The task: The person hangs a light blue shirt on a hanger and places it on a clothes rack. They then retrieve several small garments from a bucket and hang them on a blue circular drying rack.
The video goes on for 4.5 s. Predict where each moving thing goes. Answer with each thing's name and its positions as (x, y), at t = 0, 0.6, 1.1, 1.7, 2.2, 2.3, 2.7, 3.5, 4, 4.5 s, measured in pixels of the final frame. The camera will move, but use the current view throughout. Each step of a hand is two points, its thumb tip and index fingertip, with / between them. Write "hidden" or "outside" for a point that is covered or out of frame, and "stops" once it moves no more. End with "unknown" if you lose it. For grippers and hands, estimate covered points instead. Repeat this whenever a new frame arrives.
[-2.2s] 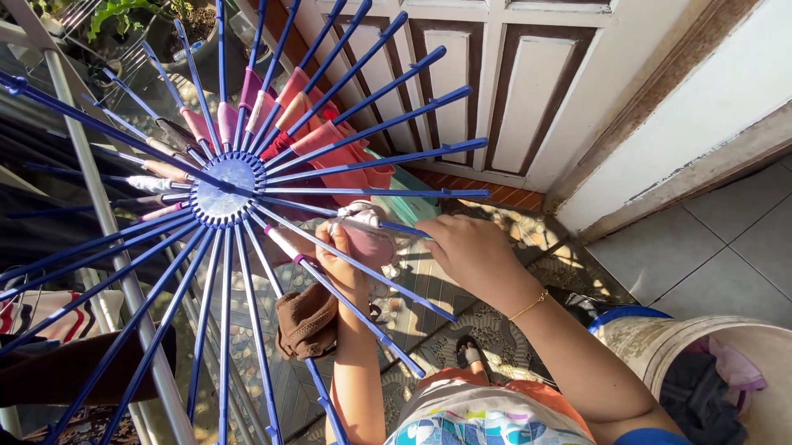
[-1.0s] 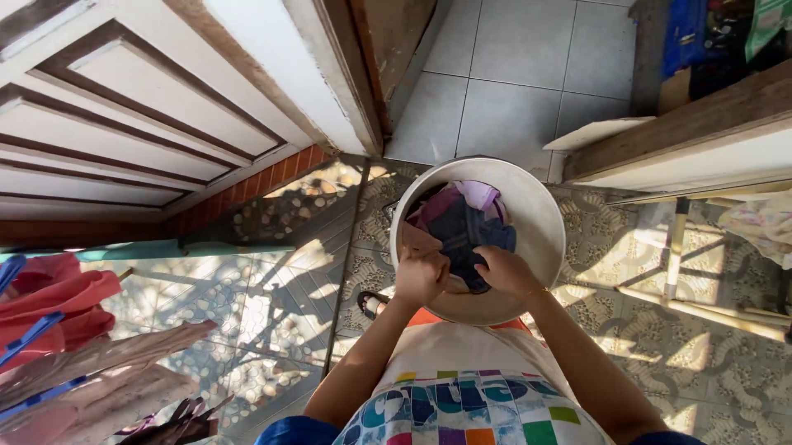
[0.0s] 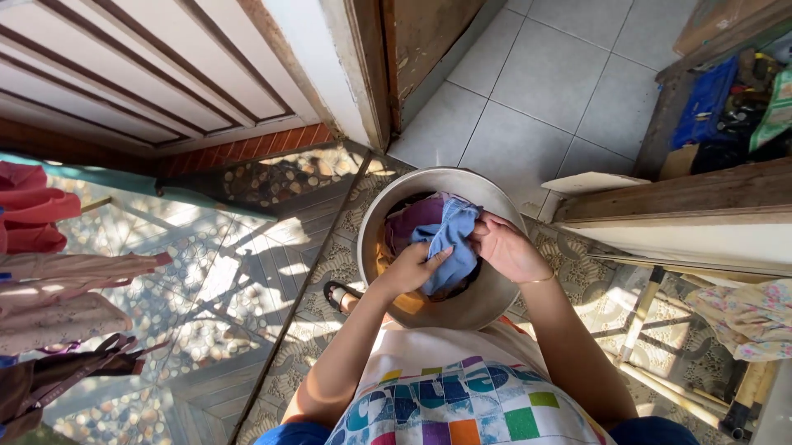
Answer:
light blue underwear: (448, 242) (421, 262) (367, 273) (169, 191) (32, 138) (11, 179) (15, 237) outside stops
left hand: (451, 256)/(437, 268) (417, 252)/(422, 240) (253, 228)/(243, 247) (24, 268)/outside (83, 286)/(59, 264) (79, 291)/(58, 265) (64, 309)/(55, 283) (81, 291)/(130, 266) (331, 260)/(338, 256) (401, 286)/(400, 283)
right hand: (483, 225)/(469, 222) (460, 327)/(438, 297) (417, 325)/(428, 331) (61, 199)/(42, 143) outside outside outside outside (335, 230)/(325, 212) (432, 262)/(433, 254)

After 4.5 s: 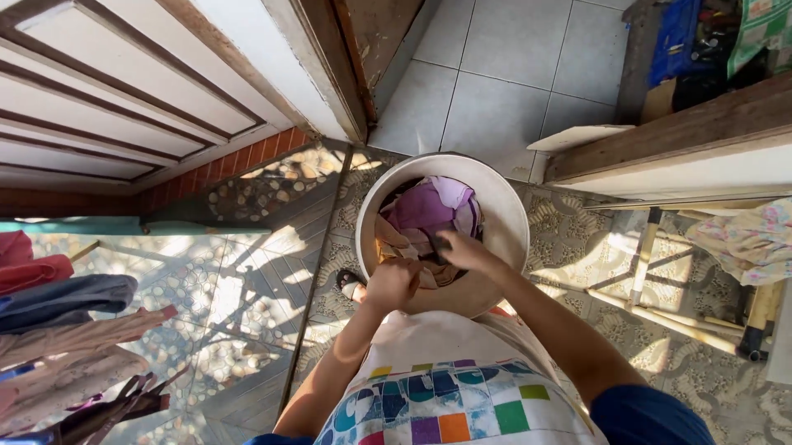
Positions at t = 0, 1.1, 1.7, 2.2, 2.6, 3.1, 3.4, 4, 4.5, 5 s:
purple and grey underwear: (436, 210) (419, 216) (341, 281) outside outside outside outside (99, 324) (47, 302) (47, 302)
left hand: (415, 278)/(413, 275) (415, 261)/(404, 268) (332, 319)/(323, 301) outside outside outside outside (116, 333)/(65, 349) outside outside
right hand: (440, 247)/(440, 239) (431, 241)/(432, 239) (337, 293)/(321, 273) outside outside outside outside (24, 320)/(2, 338) outside outside

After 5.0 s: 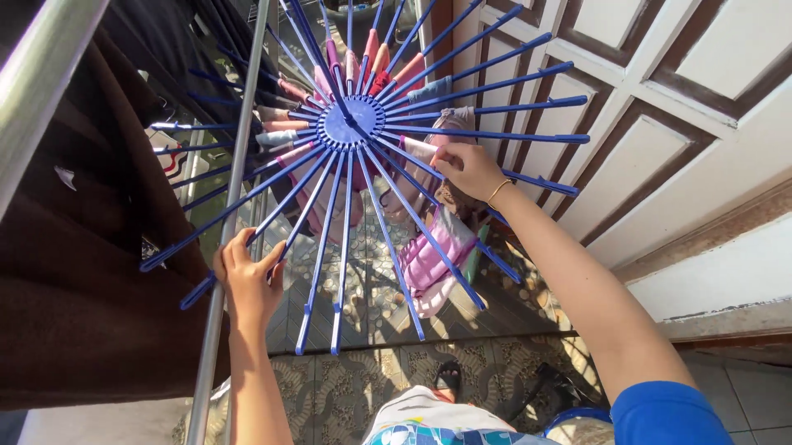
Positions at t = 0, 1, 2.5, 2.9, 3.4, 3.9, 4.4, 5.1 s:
blue circular drying rack: (350, 122) (359, 108) hidden (348, 130) (348, 130) (348, 130) (342, 117) (345, 101)
beige underwear: hidden outside outside outside outside (478, 419) (411, 291) (391, 231)
left hand: (280, 264)/(284, 250) (410, 270)/(386, 226) outside outside outside outside/(498, 398) (440, 345)/(428, 323) (414, 290)/(436, 291)
right hand: (436, 168)/(433, 165) outside outside outside outside outside (373, 250)/(380, 254) (373, 188)/(375, 184)

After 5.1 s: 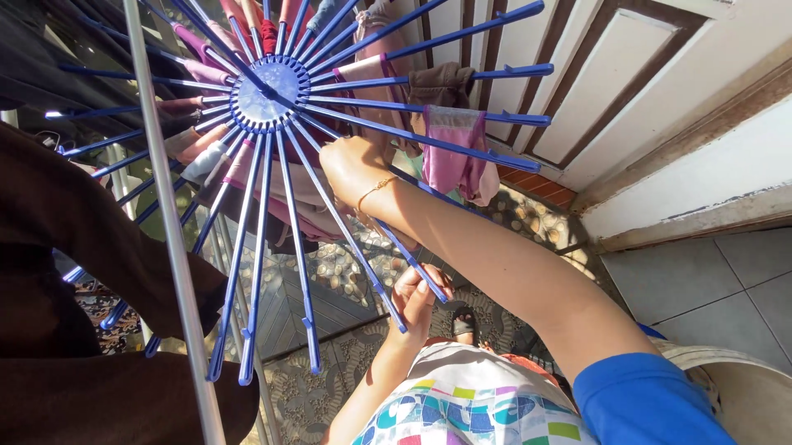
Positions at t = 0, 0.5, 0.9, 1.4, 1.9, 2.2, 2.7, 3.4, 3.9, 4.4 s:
blue circular drying rack: (270, 91) (276, 107) stops
beige underwear: (371, 210) (347, 208) stops
dark grey-green underwear: hidden (695, 425) (695, 425) (657, 427) outside outside outside (745, 417) (539, 253) (431, 207)
left hand: (420, 285)/(443, 275) (491, 289)/(505, 282) (671, 405)/(683, 403) (659, 422)/(658, 418) outside outside outside (642, 408)/(604, 318) (457, 262)/(464, 249) (379, 200)/(379, 189)
right hand: (338, 175)/(339, 171) (508, 287)/(487, 267) (710, 411)/(703, 389) (648, 422)/(663, 410) outside outside outside (746, 410)/(734, 360) (526, 272)/(536, 214) (468, 240)/(452, 194)

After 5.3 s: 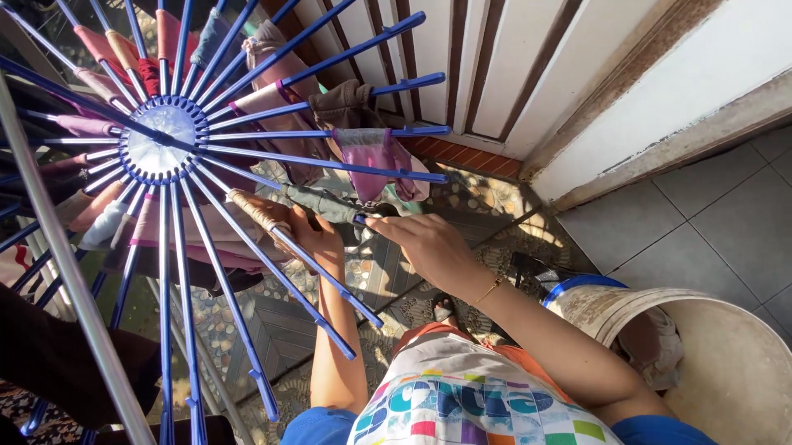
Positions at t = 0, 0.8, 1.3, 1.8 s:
blue circular drying rack: (163, 138) (391, 157) stops
dark grey-green underwear: (324, 205) (377, 219) stops
lilac bra: (648, 349) (648, 349) (630, 345) (719, 360)
left hand: (315, 211)/(313, 210) (630, 340)/(630, 321) (641, 356)/(644, 353) (715, 368)/(697, 365)
right hand: (405, 242)/(374, 222) (649, 366)/(641, 359) (627, 355)/(628, 358) (735, 394)/(722, 346)

